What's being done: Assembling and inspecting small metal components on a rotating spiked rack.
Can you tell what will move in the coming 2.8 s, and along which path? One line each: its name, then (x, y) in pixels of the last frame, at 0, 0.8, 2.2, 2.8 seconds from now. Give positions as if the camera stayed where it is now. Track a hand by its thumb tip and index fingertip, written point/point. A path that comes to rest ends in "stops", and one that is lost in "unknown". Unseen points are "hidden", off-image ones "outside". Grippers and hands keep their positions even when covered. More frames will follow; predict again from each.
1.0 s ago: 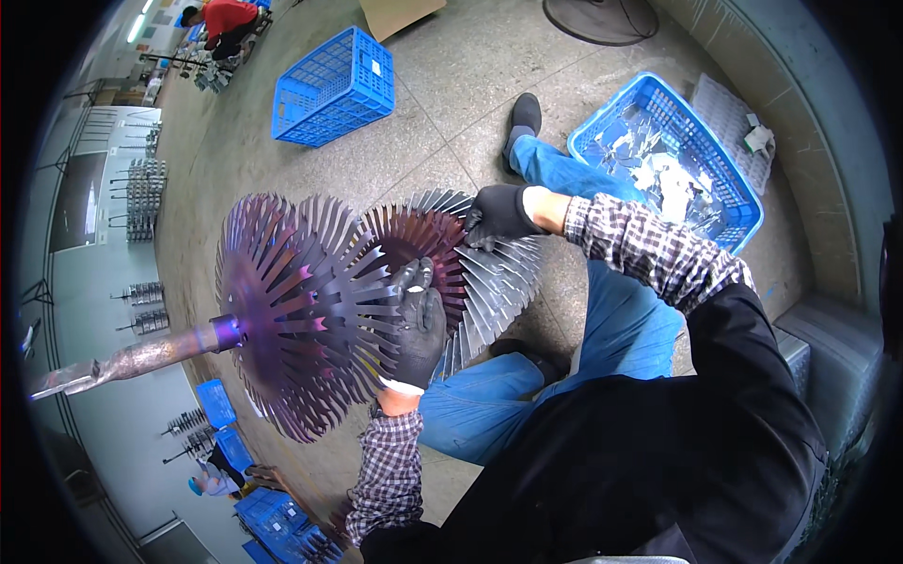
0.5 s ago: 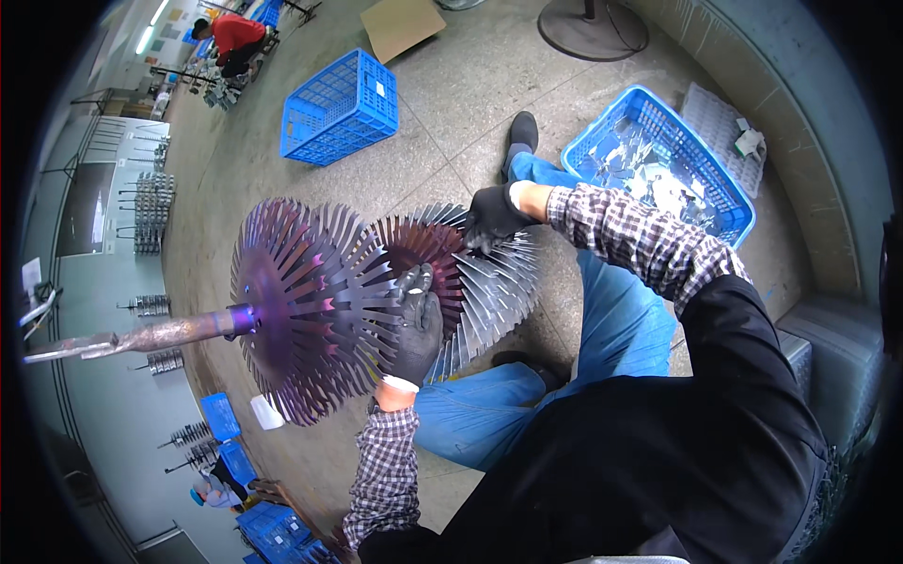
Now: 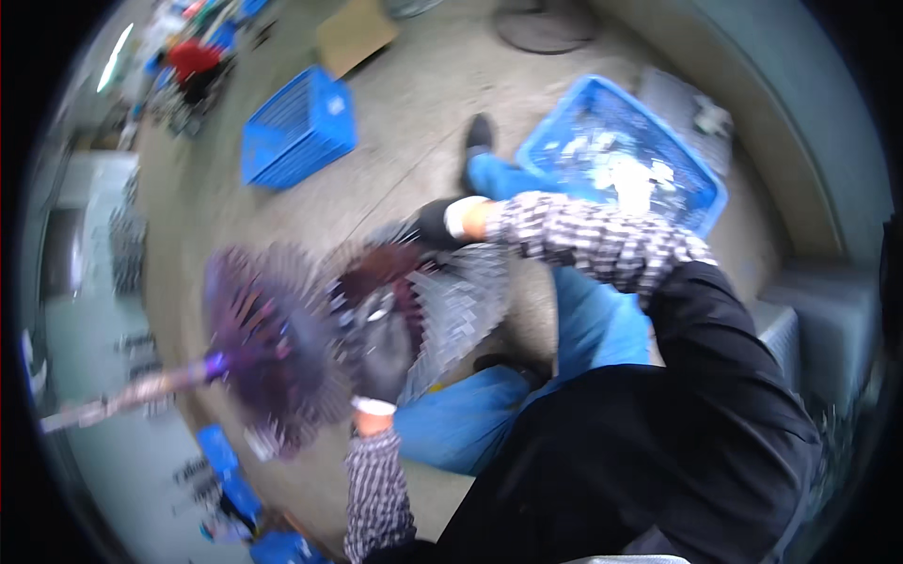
bunch of thin flat metal plates: hidden (609, 234) (625, 165) (454, 325)
left hand: (396, 324)/(392, 300) (378, 335)/(375, 309) (387, 331)/(382, 310) (447, 355)/(435, 335)
right hand: (423, 256)/(431, 245) (626, 239)/(620, 229) (658, 166)/(649, 178) (495, 300)/(487, 294)

